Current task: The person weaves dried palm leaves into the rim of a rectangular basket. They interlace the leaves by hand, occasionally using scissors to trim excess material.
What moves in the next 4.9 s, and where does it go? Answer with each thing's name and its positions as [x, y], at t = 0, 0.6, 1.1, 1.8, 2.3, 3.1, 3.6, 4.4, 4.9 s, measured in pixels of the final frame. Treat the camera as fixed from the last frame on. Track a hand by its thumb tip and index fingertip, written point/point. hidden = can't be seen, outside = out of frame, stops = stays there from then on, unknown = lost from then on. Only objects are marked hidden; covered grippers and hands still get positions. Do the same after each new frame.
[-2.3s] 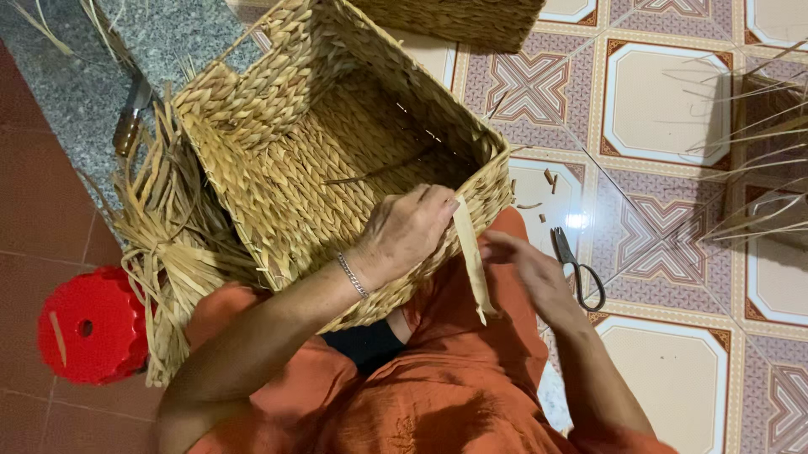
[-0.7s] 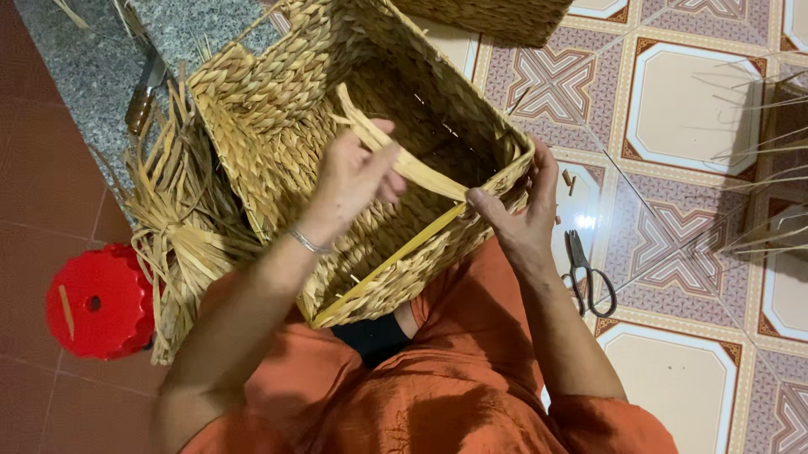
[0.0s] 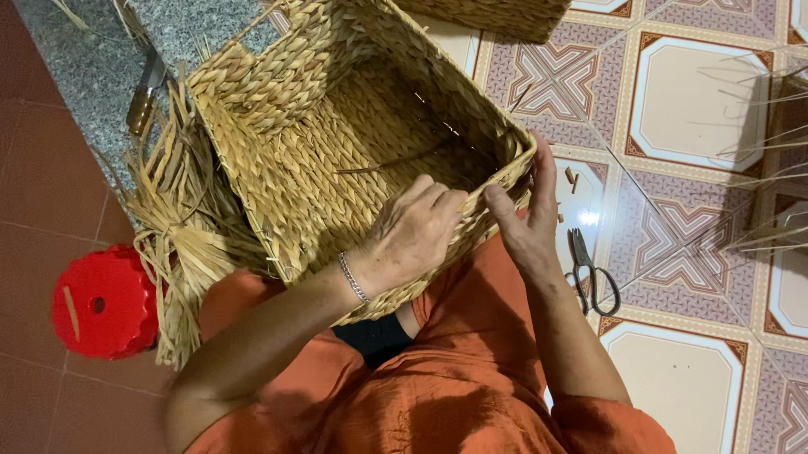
short pale palm leaf strip: [467, 202] [458, 236] [459, 230] [453, 231] [457, 229] [501, 265] [521, 255] [421, 153] [447, 128]
left hand: [448, 217]/[454, 207] [461, 222]/[460, 208] [442, 233]/[454, 192] [443, 231]/[446, 209] [443, 230]/[441, 221] [447, 226]/[447, 218] [449, 233]/[447, 207] [416, 166]/[408, 170] [431, 193]/[451, 164]
right hand: [491, 188]/[535, 137] [456, 253]/[460, 236] [458, 247]/[466, 253] [452, 249]/[458, 256] [456, 246]/[445, 255] [496, 245]/[499, 268] [523, 243]/[526, 269] [457, 198]/[478, 194] [459, 222]/[469, 200]

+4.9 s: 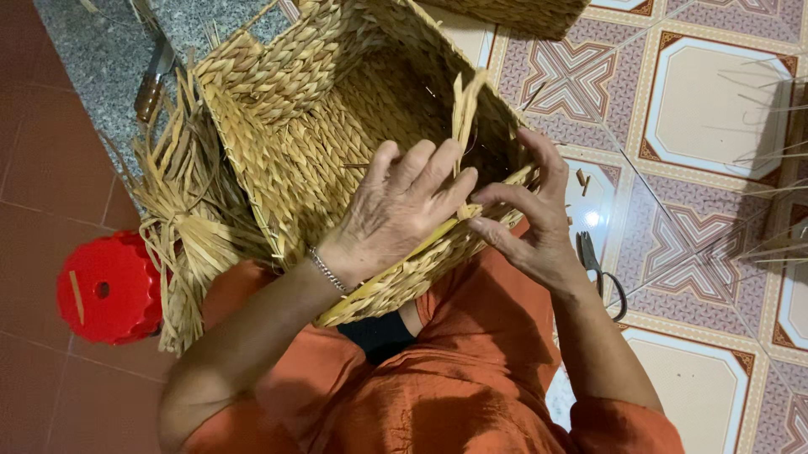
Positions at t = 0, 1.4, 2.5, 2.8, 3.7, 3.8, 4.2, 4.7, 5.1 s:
rectangular woven basket: [372, 149] [386, 148] [374, 151] [383, 149] [376, 149] [375, 149] [380, 149] [382, 149] [390, 148]
short pale palm leaf strip: [462, 132] [467, 231] [469, 247] [453, 278] [454, 236] [458, 234] [463, 252] [460, 250] [440, 283]
left hand: [443, 196]/[465, 168] [437, 234]/[451, 201] [464, 214]/[465, 203] [449, 257]/[468, 221] [446, 208]/[441, 192] [467, 235]/[454, 213] [453, 228]/[453, 214] [471, 218]/[471, 211] [458, 259]/[461, 232]
right hand: [470, 227]/[481, 204] [465, 246]/[462, 242] [471, 269]/[485, 280] [440, 302]/[460, 308] [452, 250]/[450, 245] [450, 255]/[454, 247] [454, 258]/[466, 255] [460, 270]/[468, 285] [443, 307]/[458, 309]

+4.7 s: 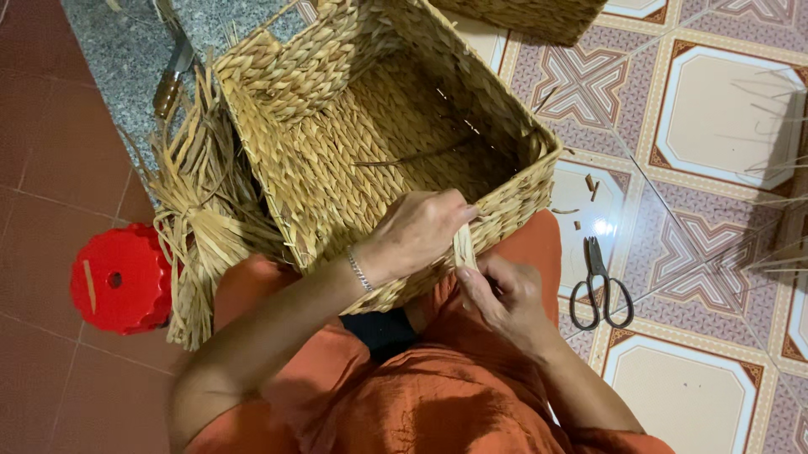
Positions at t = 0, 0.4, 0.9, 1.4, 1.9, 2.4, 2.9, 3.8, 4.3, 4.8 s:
short pale palm leaf strip: [463, 248] [443, 281] [435, 232] [458, 253] [425, 222] [437, 233] [447, 249] [418, 223] [430, 235] [444, 241]
left hand: [475, 216]/[475, 209] [461, 258]/[464, 230] [421, 233]/[425, 237] [430, 242]/[452, 212] [426, 223]/[426, 230] [425, 223]/[422, 182] [463, 273]/[453, 209] [429, 227]/[438, 224] [428, 243]/[437, 231] [476, 267]/[454, 232]
right hand: [463, 268]/[471, 284] [445, 306]/[461, 308] [452, 242]/[441, 230] [448, 276]/[458, 277] [456, 223]/[459, 204] [445, 225]/[462, 210] [470, 201]/[470, 190] [455, 217]/[460, 210] [450, 221]/[458, 207] [451, 222]/[463, 203]

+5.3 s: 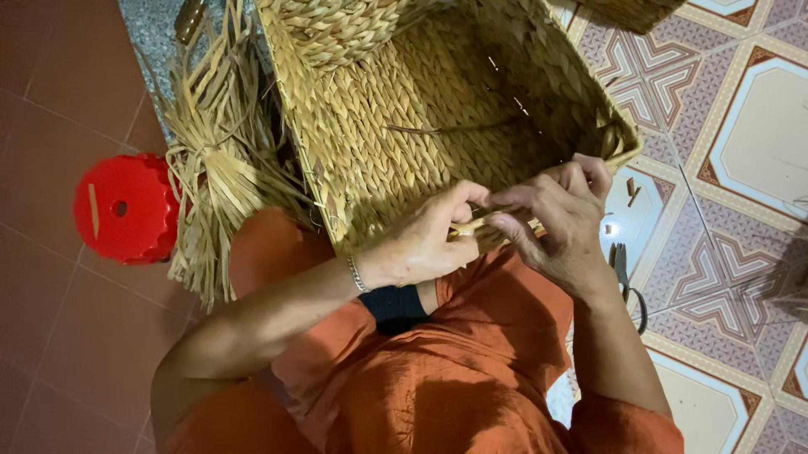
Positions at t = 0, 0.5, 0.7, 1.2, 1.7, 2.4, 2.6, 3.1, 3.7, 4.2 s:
rectangular woven basket: [438, 119] [438, 120] [436, 120] [440, 121] [427, 124] [407, 132] [404, 114] [368, 97] [385, 112] [385, 112]
left hand: [469, 244]/[479, 211] [442, 238]/[438, 232] [457, 226]/[461, 231] [457, 230]/[447, 232] [458, 236]/[459, 230] [465, 249]/[474, 231] [489, 204]/[503, 185] [480, 205]/[472, 206] [414, 214]/[420, 203] [305, 158]/[311, 150]
right hand: [483, 217]/[500, 197] [483, 216]/[502, 197] [485, 217]/[504, 200] [483, 218]/[502, 203] [584, 225]/[605, 210] [548, 205]/[570, 173] [558, 162]/[567, 137] [519, 171]/[518, 169] [488, 211]/[488, 220] [489, 207]/[483, 206]

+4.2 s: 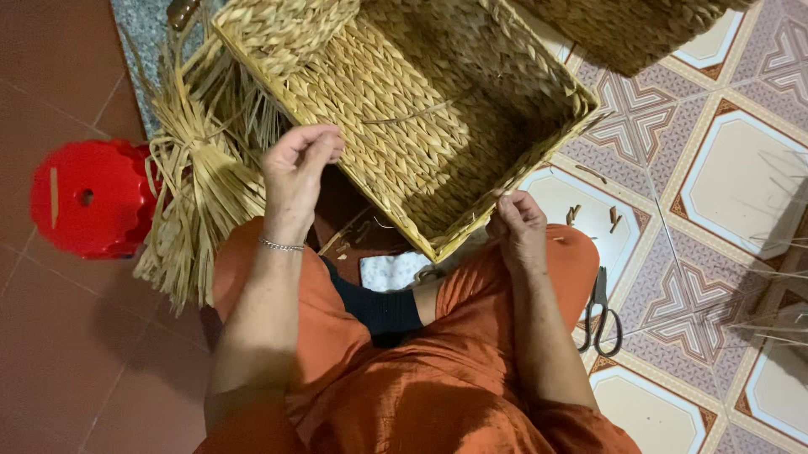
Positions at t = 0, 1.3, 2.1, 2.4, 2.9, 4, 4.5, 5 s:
rectangular woven basket: [410, 101] [410, 101] [401, 97] [400, 98] [402, 98] [393, 66] stops
black scissors: [600, 311] [598, 312] [568, 86] [554, 83] [569, 90] [628, 236] [621, 219] hidden
left hand: [329, 136]/[335, 129] [501, 75]/[497, 85] [497, 81]/[496, 88] [498, 81]/[497, 88] [469, 69]/[468, 94] [402, 22]/outside [203, 113]/[209, 114] [235, 198]/[234, 200]
right hand: [505, 199]/[499, 198] [587, 322]/[608, 321] [557, 52]/[572, 110] [530, 55]/[554, 104] [543, 75]/[556, 95] [609, 247]/[639, 233] [618, 209]/[619, 207] [551, 188]/[553, 191]

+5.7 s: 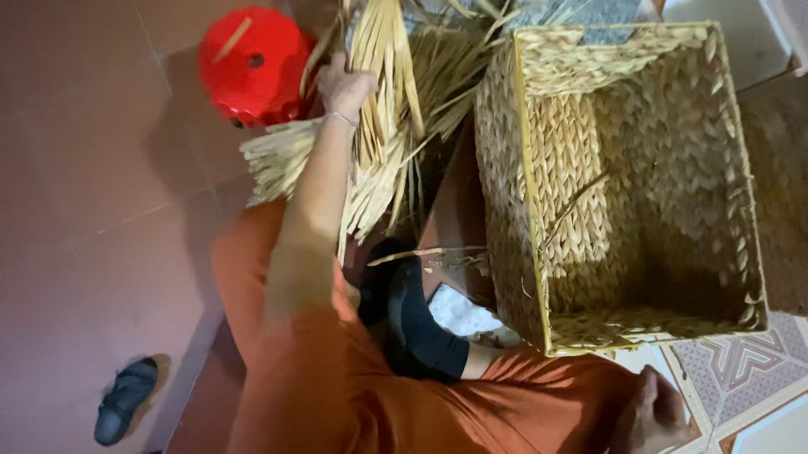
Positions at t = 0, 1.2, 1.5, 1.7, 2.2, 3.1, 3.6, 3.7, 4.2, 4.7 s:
tied bundle of dried palm leaves: [379, 57] [572, 55] [562, 54] [561, 62] [552, 66] [507, 50] outside [351, 3] [420, 130] [420, 130]
long dried palm leaf strip: hidden hidden [567, 130] [558, 135] [605, 127] [488, 174] [634, 211] [654, 233] [602, 241] [516, 242]
left hand: [365, 92]/[350, 66] [512, 124]/[516, 45] [500, 119]/[510, 27] [497, 123]/[520, 42] [504, 119]/[507, 35] [503, 79]/[467, 31] outside [364, 8]/outside [528, 151]/[516, 182] [615, 181]/[633, 176]
right hand: [646, 378]/[646, 375] [584, 187]/[567, 175] [572, 196]/[568, 173] [555, 199]/[563, 179] [601, 184]/[586, 171] [482, 249]/[478, 248] [628, 410]/[616, 408] [635, 417]/[626, 414] [602, 410]/[598, 393] [482, 424]/[488, 413]

